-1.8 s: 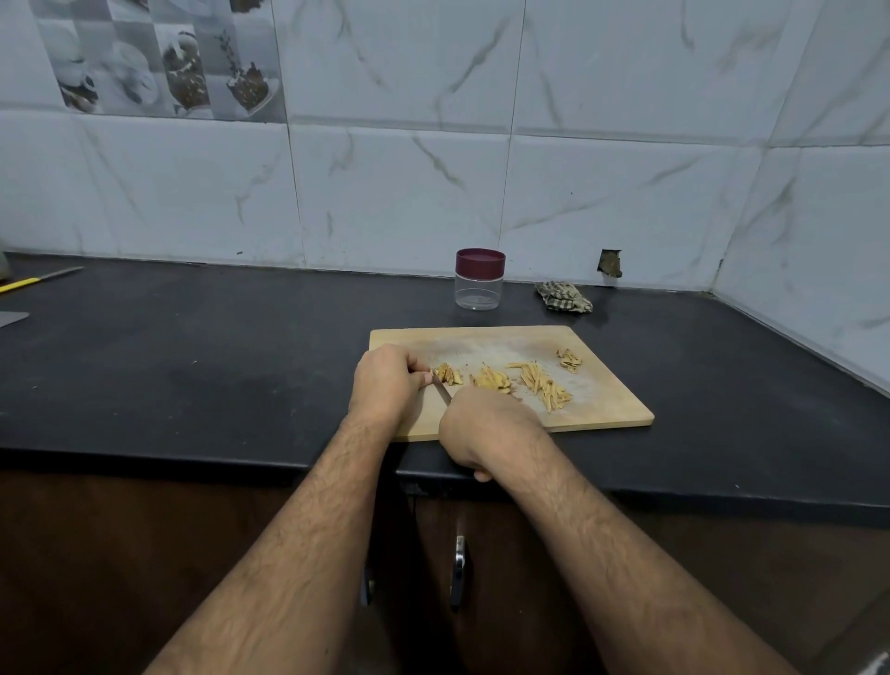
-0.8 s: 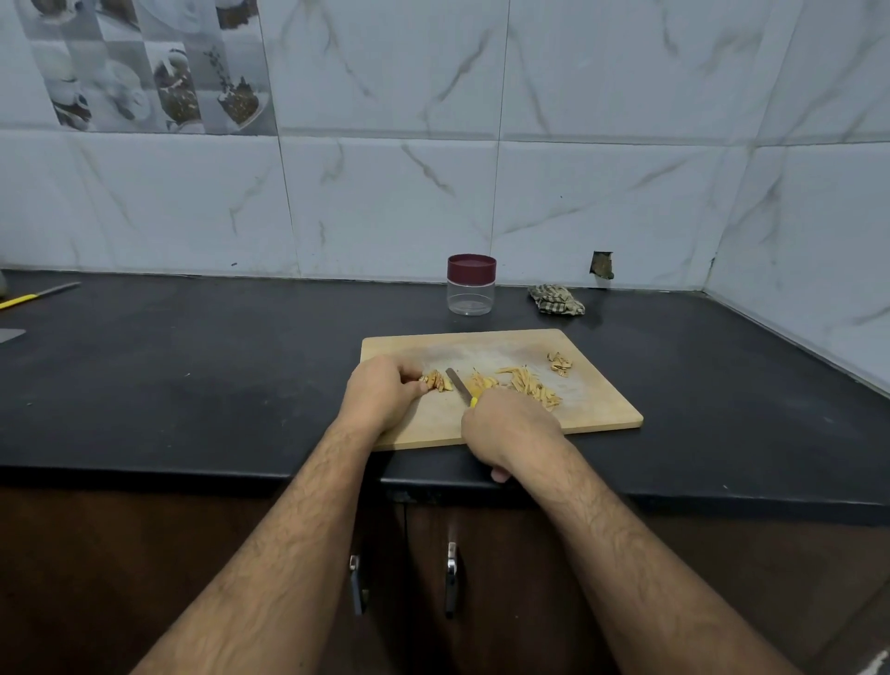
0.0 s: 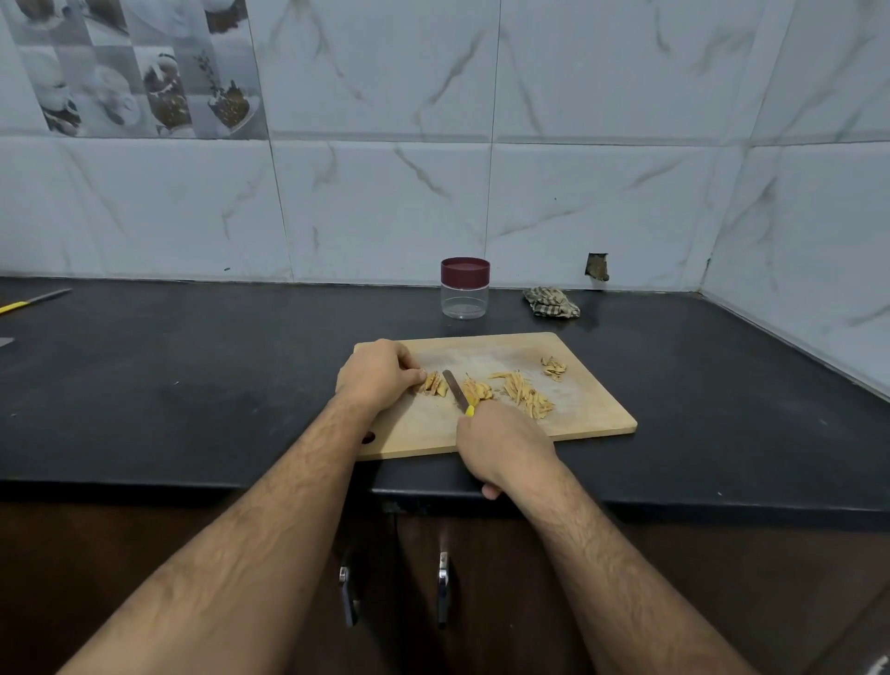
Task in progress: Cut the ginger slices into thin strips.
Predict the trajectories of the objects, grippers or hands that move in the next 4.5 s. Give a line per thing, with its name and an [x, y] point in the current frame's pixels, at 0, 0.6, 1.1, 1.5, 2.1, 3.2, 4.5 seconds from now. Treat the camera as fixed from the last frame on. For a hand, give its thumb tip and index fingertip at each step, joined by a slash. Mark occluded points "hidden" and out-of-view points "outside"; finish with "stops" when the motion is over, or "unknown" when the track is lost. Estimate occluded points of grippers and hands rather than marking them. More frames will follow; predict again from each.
yellow-handled knife: [469, 409] [474, 407] [520, 413] [511, 420] [463, 415] [503, 401] [520, 426]
pile of ginger slices: [477, 391] [477, 391] [477, 391] [473, 393] [441, 391] hidden [390, 382]
small stack of ginger slices: hidden hidden hidden hidden hidden [446, 368] [476, 399]
left hand: [425, 370]/[416, 377] [417, 379]/[420, 378] [405, 376]/[410, 372] [401, 376]/[410, 371] [371, 369]/[386, 360] [428, 366]/[449, 362] [471, 398]/[481, 386]
right hand: [475, 426]/[480, 447] [471, 417]/[479, 435] [528, 430]/[526, 442] [521, 440]/[523, 445] [465, 433]/[473, 451] [503, 407]/[501, 424] [531, 444]/[523, 448]

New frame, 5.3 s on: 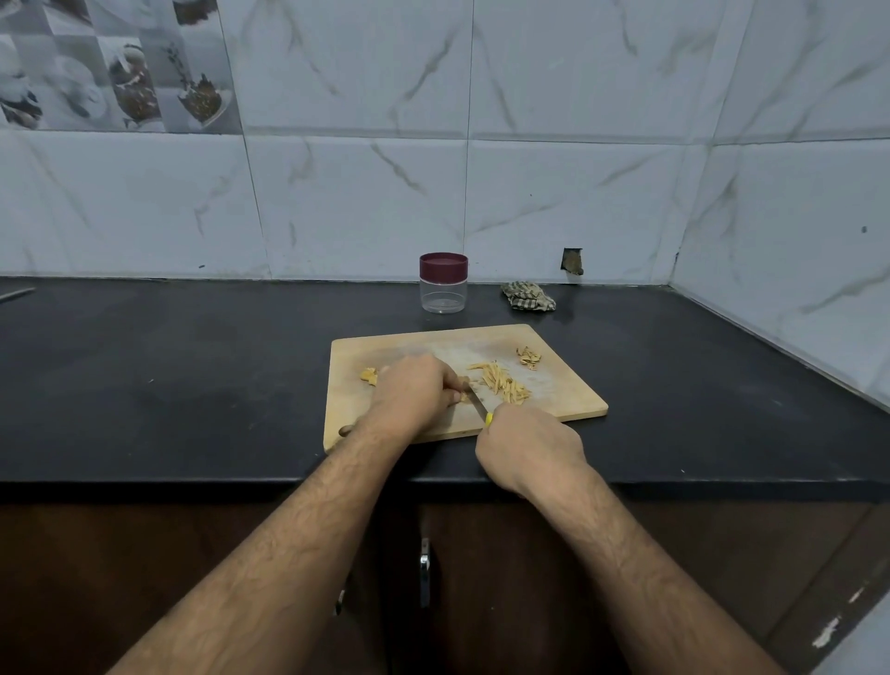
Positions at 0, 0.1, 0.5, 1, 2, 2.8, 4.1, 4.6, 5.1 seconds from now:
right hand: [493, 428]/[495, 427] [492, 427]/[494, 426] [487, 426]/[487, 427] [480, 447]/[481, 441] [480, 437]/[480, 433] [480, 453]/[479, 443] [485, 464]/[487, 458] [484, 445]/[485, 444] [477, 454]/[477, 442]

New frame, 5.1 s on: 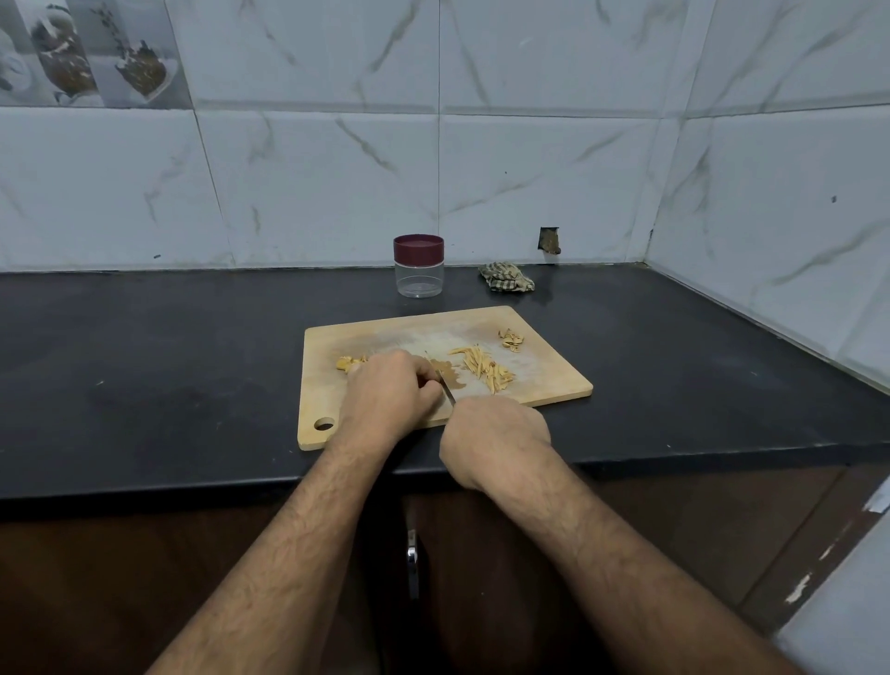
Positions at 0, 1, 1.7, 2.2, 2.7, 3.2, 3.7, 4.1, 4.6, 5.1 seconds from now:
yellow-handled knife: [456, 405] [461, 412] [484, 402] [496, 407] [478, 382] [475, 392] [476, 393] [471, 393] [464, 391] [457, 389]
small bunch of ginger slices: hidden hidden hidden [415, 368] [415, 368] [418, 368] [423, 374] [436, 376] stops
left hand: [431, 378]/[438, 379] [431, 377]/[437, 379] [412, 355]/[423, 353] [386, 342]/[397, 337] [390, 348]/[401, 337] [405, 354]/[423, 352] [418, 367]/[427, 366] [433, 368]/[434, 368] [433, 361]/[434, 359] [434, 361]/[437, 360]
right hand: [462, 441]/[462, 429] [463, 438]/[470, 434] [497, 417]/[498, 434] [511, 415]/[509, 424] [496, 400]/[488, 417] [492, 409]/[488, 423] [487, 409]/[486, 423] [479, 405]/[479, 414] [474, 403]/[473, 403] [466, 406]/[465, 412]

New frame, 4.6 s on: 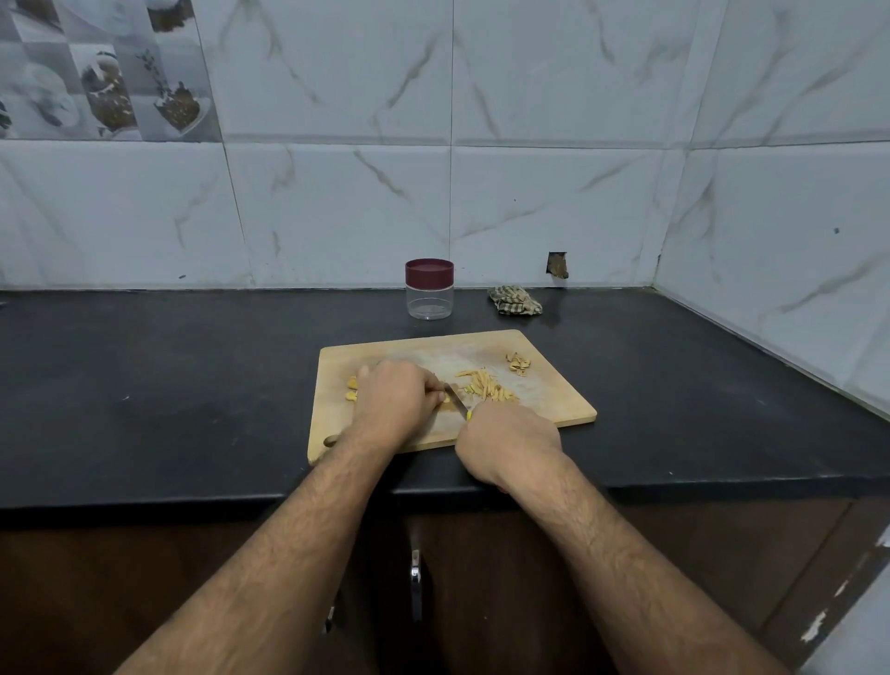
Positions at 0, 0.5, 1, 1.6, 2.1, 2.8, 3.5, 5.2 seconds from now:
yellow-handled knife: [469, 413] [462, 412] [470, 420] [461, 422] [465, 419] [469, 432] [461, 418] [489, 426]
left hand: [440, 383]/[441, 381] [441, 383]/[444, 382] [441, 382]/[442, 381] [440, 383]/[441, 383] [433, 385]/[439, 394] [434, 383]/[437, 392] [432, 385]/[437, 393] [419, 378]/[427, 389]
right hand: [478, 425]/[478, 426] [470, 428]/[470, 434] [481, 441]/[479, 441] [470, 452]/[467, 445] [475, 445]/[475, 442] [479, 460]/[478, 457] [470, 436]/[469, 436] [494, 435]/[503, 452]

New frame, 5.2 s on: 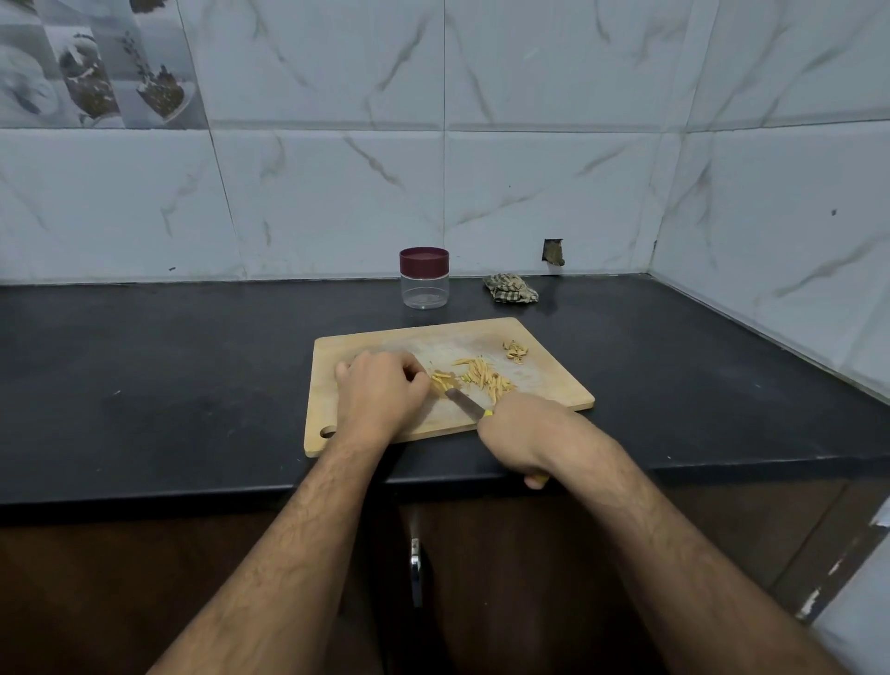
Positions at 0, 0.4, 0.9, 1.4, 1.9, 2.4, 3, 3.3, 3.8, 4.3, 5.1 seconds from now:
yellow-handled knife: [487, 413] [459, 408] [468, 403] [478, 396] [456, 382] [471, 380] [472, 380] [464, 393] [451, 393] stops
small bunch of ginger slices: [444, 380] [443, 381] [461, 374] [467, 373] hidden hidden hidden hidden hidden hidden hidden
few ginger pieces: hidden [394, 382] [394, 382] [394, 382] [398, 384] [413, 383] [429, 383] stops
left hand: [415, 367]/[424, 378] [368, 345]/[378, 335] [375, 346]/[384, 343] [365, 349]/[374, 337] [393, 362]/[394, 360] [389, 378]/[390, 391] [428, 364]/[426, 372] [429, 366]/[431, 369] [426, 372]/[432, 381] stops
right hand: [492, 423]/[501, 439] [467, 415]/[471, 424] [482, 412]/[479, 417] [489, 404]/[488, 427] [464, 390]/[464, 407] [466, 375]/[471, 405] [468, 382]/[473, 396] [482, 412]/[450, 362] [464, 406]/[441, 363] [459, 410]/[439, 382] [459, 413]/[438, 367]

